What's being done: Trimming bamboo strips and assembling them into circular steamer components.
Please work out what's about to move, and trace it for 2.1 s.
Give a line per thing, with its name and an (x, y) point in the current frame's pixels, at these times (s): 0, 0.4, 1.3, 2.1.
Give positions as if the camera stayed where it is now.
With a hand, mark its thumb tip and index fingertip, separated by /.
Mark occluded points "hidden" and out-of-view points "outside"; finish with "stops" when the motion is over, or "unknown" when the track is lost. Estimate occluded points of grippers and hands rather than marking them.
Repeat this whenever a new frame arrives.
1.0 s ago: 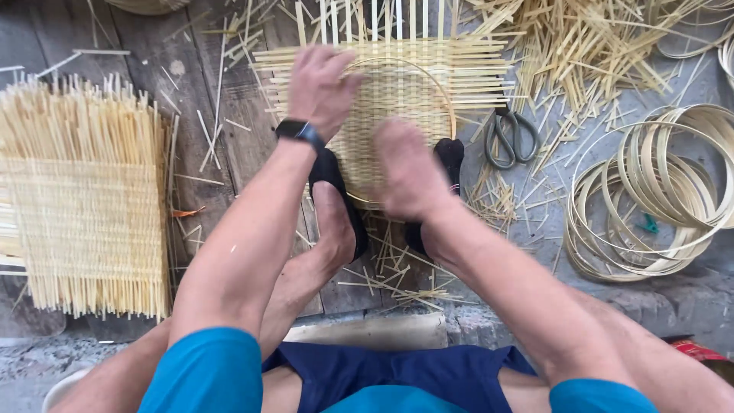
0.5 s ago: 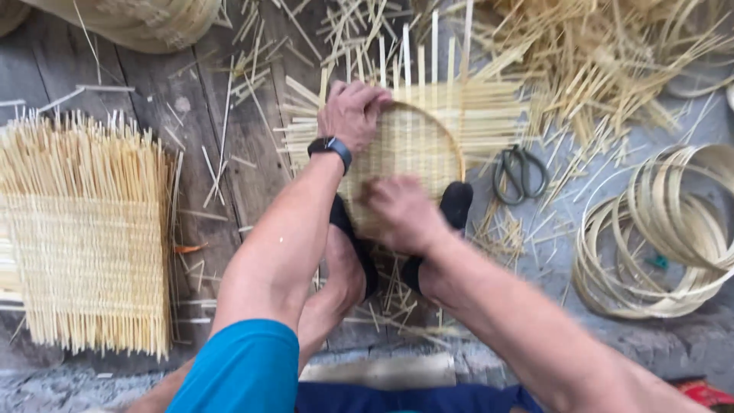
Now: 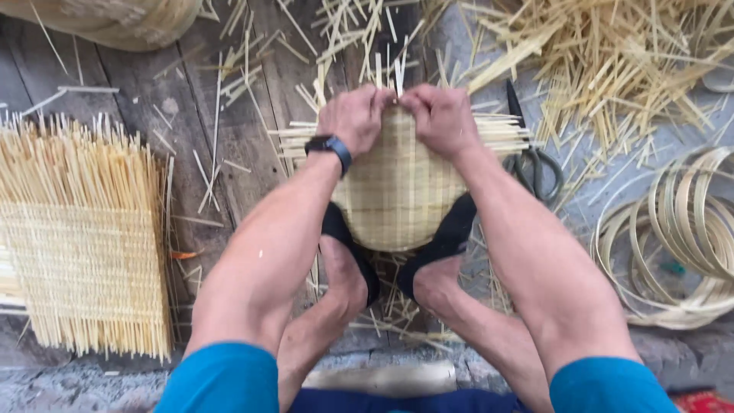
left hand: (389, 85)/(379, 98) (392, 94)/(380, 116) (378, 103)/(368, 117) (347, 105)/(349, 132)
right hand: (402, 102)/(402, 101) (436, 110)/(440, 122) (443, 101)/(444, 129) (460, 103)/(456, 123)

